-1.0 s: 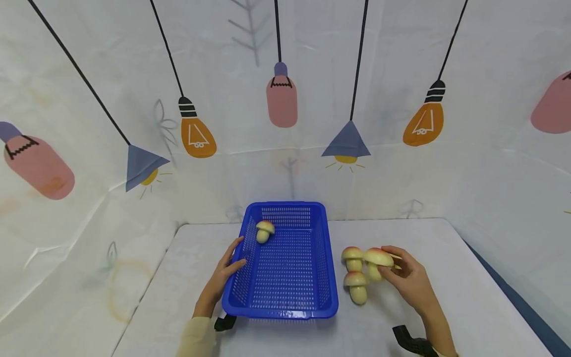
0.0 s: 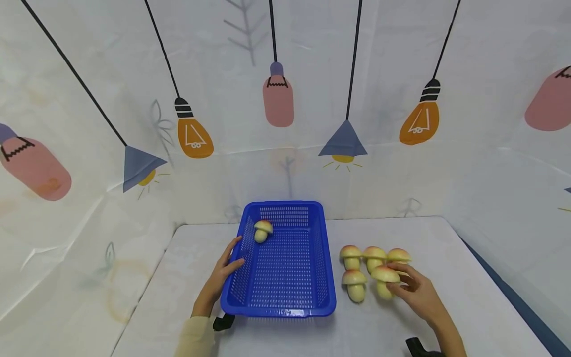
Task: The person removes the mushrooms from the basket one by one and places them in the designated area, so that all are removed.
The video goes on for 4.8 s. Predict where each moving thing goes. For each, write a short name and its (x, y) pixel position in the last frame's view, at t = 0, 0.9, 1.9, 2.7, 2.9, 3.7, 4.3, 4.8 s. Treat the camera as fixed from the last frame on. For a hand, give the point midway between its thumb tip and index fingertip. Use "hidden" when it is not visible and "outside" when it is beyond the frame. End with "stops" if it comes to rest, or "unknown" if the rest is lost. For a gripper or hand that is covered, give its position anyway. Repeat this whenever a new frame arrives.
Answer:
right hand: (391, 278) (388, 284) (386, 284) (387, 282) (386, 281) (387, 281) (391, 277) (392, 262)

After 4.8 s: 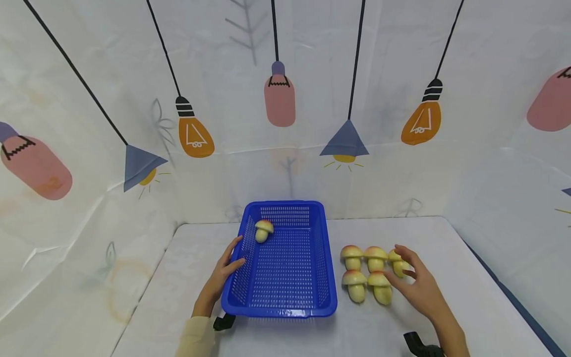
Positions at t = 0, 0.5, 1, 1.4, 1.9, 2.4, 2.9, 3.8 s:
right hand: (393, 262) (368, 246) (324, 235) (298, 227) (279, 224) (269, 223) (269, 228) (265, 236)

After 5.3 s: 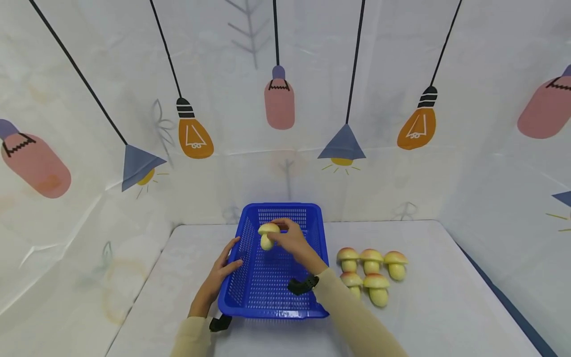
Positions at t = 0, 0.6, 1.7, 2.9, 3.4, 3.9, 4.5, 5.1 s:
toy mushroom with red-yellow cap: (268, 235) (299, 237) (383, 260) (405, 279) (409, 282) (410, 286) (408, 290) (407, 292)
right hand: (269, 231) (302, 233) (390, 259) (412, 277) (414, 280) (416, 284) (414, 287) (412, 289)

